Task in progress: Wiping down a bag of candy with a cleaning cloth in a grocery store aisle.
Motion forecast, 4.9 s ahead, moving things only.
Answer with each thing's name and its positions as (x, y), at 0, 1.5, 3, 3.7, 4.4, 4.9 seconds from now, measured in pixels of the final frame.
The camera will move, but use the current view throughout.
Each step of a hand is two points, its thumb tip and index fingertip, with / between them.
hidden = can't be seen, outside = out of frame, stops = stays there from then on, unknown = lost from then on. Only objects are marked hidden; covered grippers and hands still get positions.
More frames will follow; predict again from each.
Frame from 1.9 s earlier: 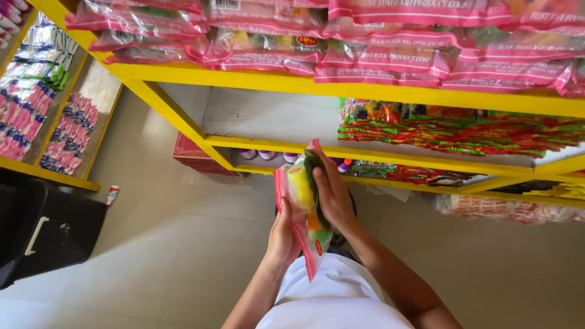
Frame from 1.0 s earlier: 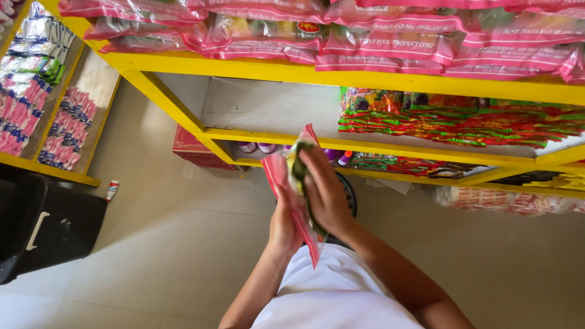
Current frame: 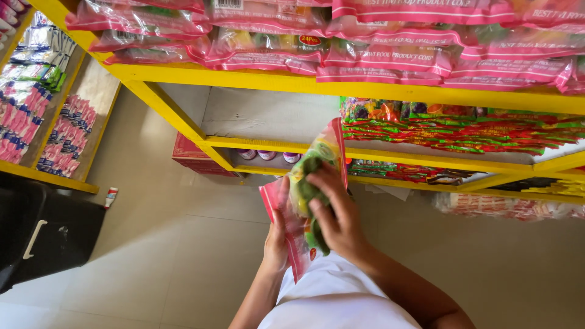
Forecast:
pink-edged clear bag of jelly candy: (303, 196) (306, 219) (296, 211) (294, 213) (292, 214) (299, 221)
green cleaning cloth: (314, 199) (325, 217) (319, 215) (320, 213) (334, 211) (331, 219)
left hand: (276, 210)/(288, 179) (290, 228)/(304, 238) (310, 202)/(308, 199) (291, 205)/(290, 201) (318, 215)/(317, 207) (311, 213)/(309, 206)
right hand: (311, 202)/(310, 178) (316, 223)/(309, 194) (309, 212)/(312, 192) (326, 209)/(315, 193) (329, 223)/(325, 196) (344, 216)/(333, 199)

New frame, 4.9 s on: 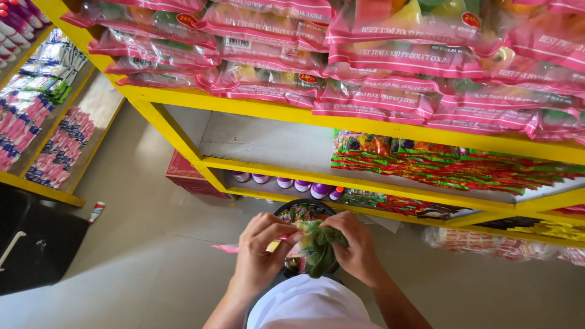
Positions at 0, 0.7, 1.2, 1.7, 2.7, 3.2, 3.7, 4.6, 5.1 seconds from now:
pink-edged clear bag of jelly candy: (288, 245) (307, 250) (302, 244) (306, 241) (296, 202) (295, 199) (297, 201) (316, 223) (305, 206)
green cleaning cloth: (321, 245) (330, 240) (318, 240) (318, 230) (319, 200) (291, 211) (303, 222) (335, 176) (314, 204)
left hand: (300, 238)/(298, 231) (312, 234)/(312, 227) (301, 239)/(301, 234) (294, 240)/(292, 237) (278, 211)/(279, 196) (270, 214)/(276, 199) (275, 219)/(278, 202) (297, 224)/(300, 209) (288, 218)/(291, 201)
right hand: (334, 243)/(323, 226) (343, 235)/(334, 222) (320, 240)/(313, 223) (342, 216)/(338, 207) (314, 205)/(321, 166) (290, 225)/(281, 201) (303, 226)/(298, 200) (342, 174)/(364, 151) (314, 201)/(312, 186)

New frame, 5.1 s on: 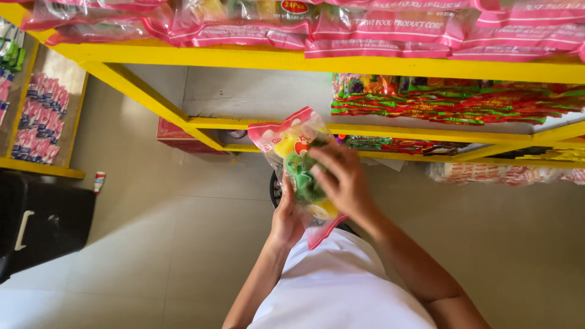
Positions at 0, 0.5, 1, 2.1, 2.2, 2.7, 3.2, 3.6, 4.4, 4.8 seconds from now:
pink-edged clear bag of jelly candy: (302, 171) (301, 166) (303, 165) (282, 180) (284, 186) (289, 186) (285, 186) (286, 184) (296, 190) (284, 193)
green cleaning cloth: (313, 172) (308, 181) (306, 196) (296, 201) (298, 180) (311, 176) (301, 193) (299, 202) (334, 157) (306, 165)
left hand: (285, 187)/(285, 167) (282, 189)/(280, 166) (283, 190)/(282, 164) (274, 212)/(274, 178) (275, 214)/(273, 178) (278, 215)/(277, 178) (278, 217)/(274, 178) (279, 215)/(276, 178) (281, 215)/(288, 181) (252, 206)/(280, 184)
right hand: (312, 168)/(309, 151) (304, 180)/(297, 163) (295, 201)/(294, 189) (285, 208)/(283, 196) (291, 186)/(291, 172) (306, 180)/(307, 166) (295, 198)/(295, 184) (291, 207)/(291, 193) (325, 140)/(327, 128) (313, 165)/(306, 141)

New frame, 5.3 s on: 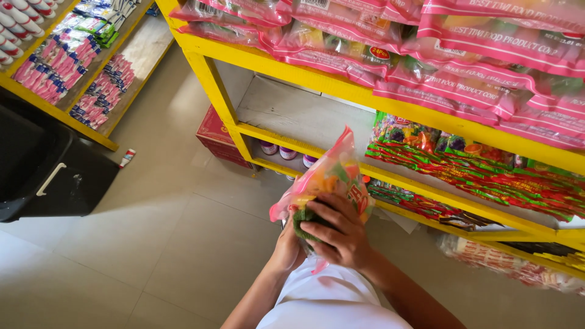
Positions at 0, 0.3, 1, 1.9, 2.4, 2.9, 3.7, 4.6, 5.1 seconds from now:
pink-edged clear bag of jelly candy: (329, 195) (313, 198) (324, 205) (338, 203) (342, 223) (355, 241) (356, 239) (348, 227) (350, 218)
green cleaning cloth: (313, 224) (327, 183) (347, 180) (331, 233) (377, 217) (366, 236) (382, 229) (386, 224) (385, 215)
left hand: (288, 210)/(315, 200) (288, 210)/(314, 195) (300, 227)/(322, 211) (308, 232)/(320, 220) (324, 238)/(334, 210) (343, 249)/(350, 223) (350, 226)/(354, 221) (346, 216)/(350, 216) (349, 209)/(353, 211)
right hand: (305, 239)/(298, 226) (321, 198)/(324, 177) (348, 182)/(349, 164) (319, 243)/(323, 227) (377, 222)/(383, 204) (348, 228)/(360, 215) (364, 221)/(379, 208) (378, 222)/(381, 202) (382, 212)/(382, 194)

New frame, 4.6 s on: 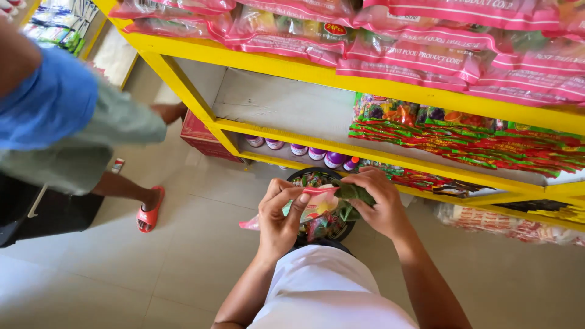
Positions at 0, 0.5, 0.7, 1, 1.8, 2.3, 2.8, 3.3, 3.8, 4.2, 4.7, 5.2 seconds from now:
pink-edged clear bag of jelly candy: (313, 205) (317, 196) (315, 189) (312, 182) (310, 200) (318, 217) (315, 188) (312, 191) (316, 188) (304, 185) (310, 190) (313, 192)
green cleaning cloth: (353, 196) (355, 188) (365, 179) (363, 161) (358, 149) (349, 153) (311, 185) (339, 165) (334, 180) (323, 185) (339, 181) (350, 167)
left hand: (307, 194)/(312, 194) (311, 187)/(316, 188) (301, 184)/(305, 188) (277, 189)/(279, 191) (308, 223)/(318, 170) (308, 204)/(315, 217) (296, 197)/(309, 197) (292, 192)/(312, 195) (299, 192)/(317, 198) (289, 192)/(304, 180) (292, 194)/(294, 169) (291, 207)/(306, 207)
right hand: (346, 196)/(344, 175) (352, 185)/(348, 167) (361, 178)/(356, 163) (360, 161)/(360, 150) (317, 186)/(320, 176) (310, 185)/(310, 176) (300, 197)/(302, 173) (335, 166)/(341, 143) (335, 175)/(341, 171) (312, 196)/(314, 186) (334, 181)/(341, 172) (348, 162)/(350, 161)

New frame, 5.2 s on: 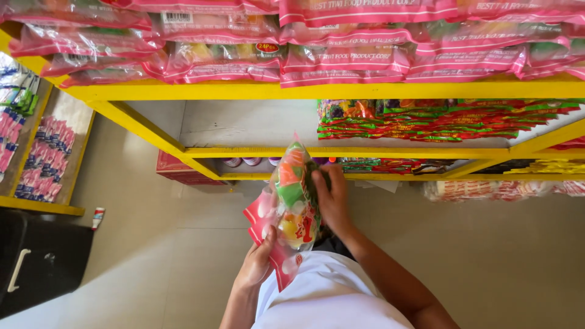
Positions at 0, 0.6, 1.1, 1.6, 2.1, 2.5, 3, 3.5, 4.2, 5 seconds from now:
pink-edged clear bag of jelly candy: (290, 210) (303, 219) (296, 212) (291, 212) (293, 210) (289, 214) (303, 221) (302, 222) (301, 227) (282, 241)
green cleaning cloth: (318, 180) (331, 175) (338, 173) (313, 200) (311, 212) (324, 192) (312, 188) (323, 195) (329, 213) (305, 233)
left hand: (270, 230)/(285, 226) (284, 230)/(296, 241) (272, 221)/(271, 193) (270, 221)/(270, 191) (278, 223)/(283, 187) (270, 226)/(290, 212) (290, 230)/(305, 219) (297, 227)/(294, 247) (307, 212)/(305, 216) (290, 230)/(288, 229)
right hand: (315, 176)/(317, 174) (325, 178)/(332, 173) (330, 174)/(337, 165) (301, 216)/(311, 201) (293, 223)/(305, 211) (312, 197)/(324, 187) (302, 211)/(307, 181) (309, 208)/(317, 188) (316, 224)/(316, 190) (299, 236)/(292, 213)

